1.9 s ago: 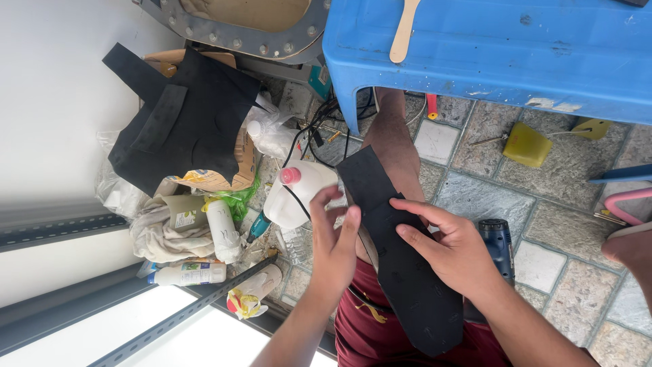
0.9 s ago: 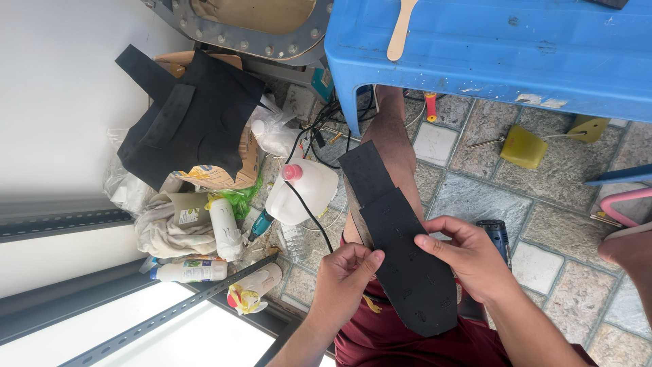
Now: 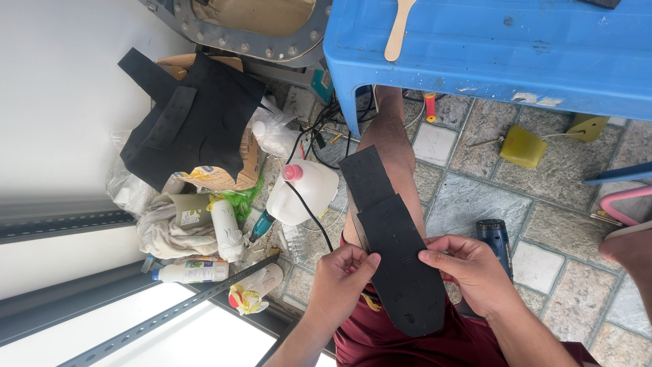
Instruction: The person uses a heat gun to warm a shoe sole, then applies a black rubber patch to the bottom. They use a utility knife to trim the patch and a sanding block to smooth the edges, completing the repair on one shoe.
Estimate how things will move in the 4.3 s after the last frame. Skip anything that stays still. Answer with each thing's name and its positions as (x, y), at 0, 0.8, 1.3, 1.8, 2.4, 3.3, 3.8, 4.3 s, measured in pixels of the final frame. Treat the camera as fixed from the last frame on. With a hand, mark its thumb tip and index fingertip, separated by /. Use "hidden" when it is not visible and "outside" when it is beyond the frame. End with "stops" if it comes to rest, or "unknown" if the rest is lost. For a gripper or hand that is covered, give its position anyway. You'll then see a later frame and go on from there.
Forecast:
brown flat shoe with black rubber sole: (393, 245) (387, 247) (380, 241) (381, 238) (378, 241) (406, 232) (514, 278) (522, 281)
left hand: (377, 255)/(372, 268) (396, 219)/(353, 252) (389, 217)/(355, 248) (388, 240)/(355, 256) (386, 279)/(352, 257) (394, 261)/(367, 226) (450, 248)/(427, 223) (554, 310)/(581, 229)
right hand: (426, 255)/(426, 254) (418, 258)/(418, 256) (420, 266)/(418, 262) (419, 264)/(419, 261) (415, 267)/(417, 266) (452, 264)/(439, 230) (536, 275)/(543, 244) (521, 272)/(528, 248)

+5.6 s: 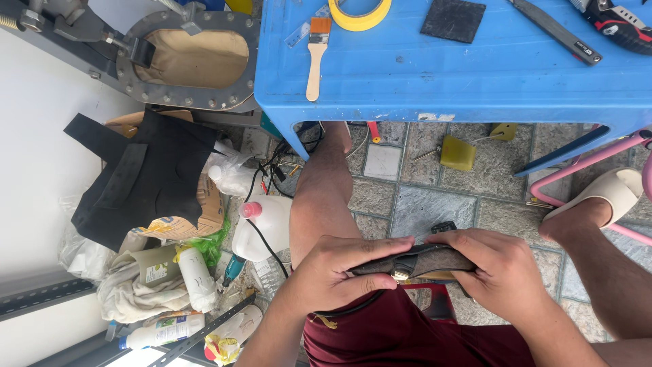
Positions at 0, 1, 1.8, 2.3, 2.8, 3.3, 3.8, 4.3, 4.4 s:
brown flat shoe with black rubber sole: (416, 263) (500, 231) (531, 258) (512, 247) (516, 252) (520, 240) (509, 223) (500, 194) (479, 184)
left hand: (394, 288)/(407, 245) (433, 281)/(428, 241) (490, 281)/(490, 260) (484, 263)/(466, 239) (479, 264)/(462, 216) (442, 255)/(455, 216) (439, 228)/(458, 199) (428, 212)/(440, 182) (436, 208)/(416, 178)
right hand: (448, 268)/(435, 238) (488, 242)/(491, 205) (499, 278)/(488, 252) (489, 258)/(479, 240) (489, 251)/(490, 228) (488, 239)/(493, 211) (468, 225)/(473, 216) (459, 210)/(461, 209) (459, 207)/(465, 205)

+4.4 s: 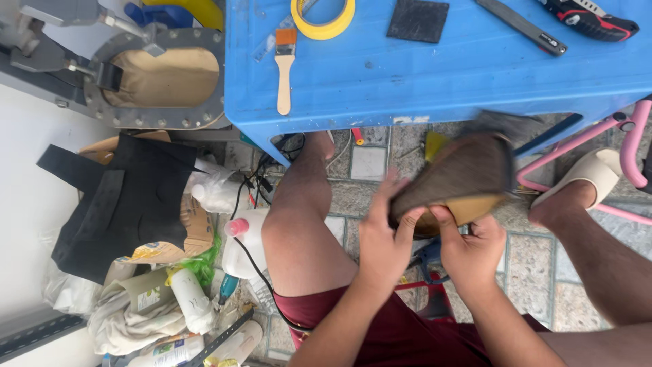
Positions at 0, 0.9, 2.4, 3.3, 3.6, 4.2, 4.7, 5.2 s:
brown flat shoe with black rubber sole: (456, 183) (385, 207) (369, 248) (383, 258) (381, 247) (360, 264) stops
black and red folding utility knife: (589, 18) (589, 18) (589, 194) (426, 195) (425, 201) (422, 254) (396, 233) (396, 217)
left hand: (415, 212)/(393, 182) (389, 218)/(394, 180) (364, 228)/(353, 213) (361, 232)/(373, 217) (371, 236)/(375, 219) (348, 234)/(316, 195) (345, 234)/(321, 196) (346, 234)/(325, 196)
right hand: (440, 208)/(445, 204) (444, 238)/(454, 186) (568, 181)/(576, 164) (395, 227)/(412, 209) (398, 226)/(412, 209) (412, 258)/(405, 230) (389, 242)/(369, 219) (392, 230)/(368, 212)

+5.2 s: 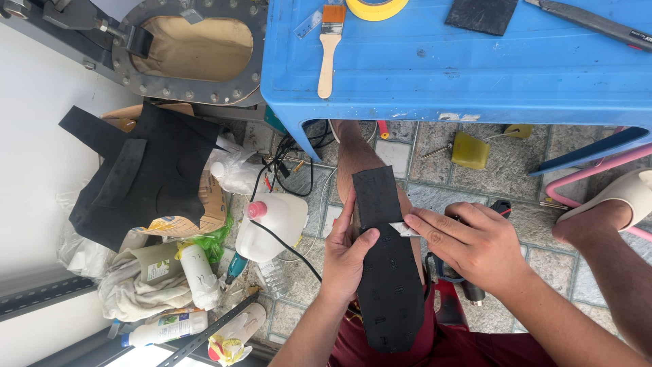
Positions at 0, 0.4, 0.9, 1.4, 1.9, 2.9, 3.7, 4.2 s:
brown flat shoe with black rubber sole: (387, 261) (386, 261) (381, 261) (382, 260) (384, 259) (342, 258) (370, 251) (361, 246)
black and red folding utility knife: (450, 222) (451, 220) (445, 217) (443, 228) (442, 225) (557, 161) (566, 192) (473, 196)
left hand: (377, 232)/(356, 190) (376, 232)/(356, 190) (372, 229)/(358, 191) (373, 227)/(358, 188) (378, 230)/(358, 187) (352, 235)/(331, 212) (387, 227)/(360, 177) (426, 226)/(426, 208)
right hand: (430, 233)/(409, 212) (430, 230)/(408, 213) (437, 237)/(404, 211) (430, 236)/(413, 213) (425, 235)/(406, 211) (547, 194)/(569, 127) (561, 202)/(542, 173) (477, 208)/(468, 187)

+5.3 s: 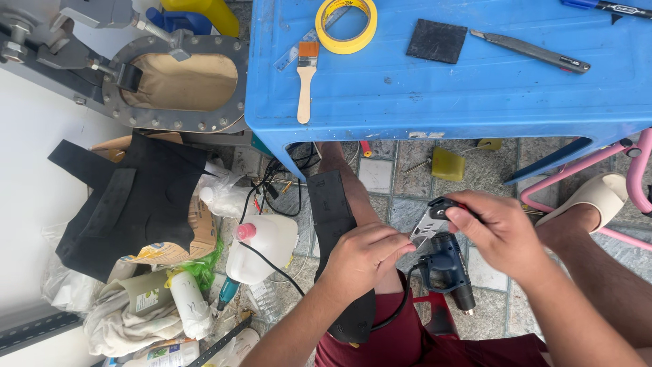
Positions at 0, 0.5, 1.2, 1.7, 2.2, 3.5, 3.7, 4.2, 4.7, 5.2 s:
brown flat shoe with black rubber sole: (338, 255) (338, 255) (344, 273) (378, 282) (382, 282) (375, 275) (375, 276) (374, 268) (392, 261) (385, 260)
black and red folding utility knife: (440, 214) (428, 241) (461, 250) (400, 249) (400, 247) (401, 267) (401, 297) (399, 259) (421, 271) (423, 287)
left hand: (413, 252)/(407, 240) (409, 256)/(401, 248) (353, 243)/(318, 203) (373, 234)/(359, 202) (377, 231)/(370, 215) (376, 242)/(371, 250) (379, 240)/(374, 247) (390, 284)/(383, 287) (408, 274)/(394, 283) (404, 273)/(388, 286)
right hand: (446, 217)/(441, 206) (441, 217)/(425, 207) (426, 260)/(440, 239) (393, 256)/(392, 237) (393, 252)/(391, 235) (401, 271)/(396, 256) (403, 299)/(400, 282) (399, 257)/(392, 255) (418, 271)/(411, 255) (423, 291)/(415, 276)

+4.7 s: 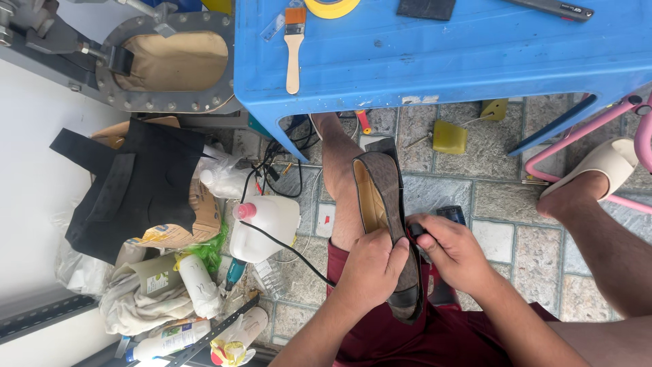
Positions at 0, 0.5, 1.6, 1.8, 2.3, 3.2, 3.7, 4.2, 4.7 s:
brown flat shoe with black rubber sole: (389, 228) (382, 227) (380, 214) (377, 212) (379, 208) (395, 191) (442, 177) (467, 176) (464, 204)
black and red folding utility knife: (419, 236) (422, 252) (432, 236) (425, 221) (440, 235) (452, 205) (513, 220) (534, 212) (519, 168)
left hand: (406, 240)/(392, 250) (401, 239)/(386, 253) (407, 232)/(398, 248) (409, 228)/(402, 242) (409, 209)/(397, 230) (442, 203)/(419, 212) (494, 178)/(467, 194) (525, 173)/(495, 189) (492, 203)/(483, 196)
right hand: (415, 236)/(409, 221) (421, 256)/(413, 242) (431, 235)/(418, 228) (426, 224)/(419, 225) (438, 234)/(427, 226) (453, 207)/(442, 206) (464, 249)/(499, 205) (480, 235)/(536, 187) (529, 165)/(508, 161)

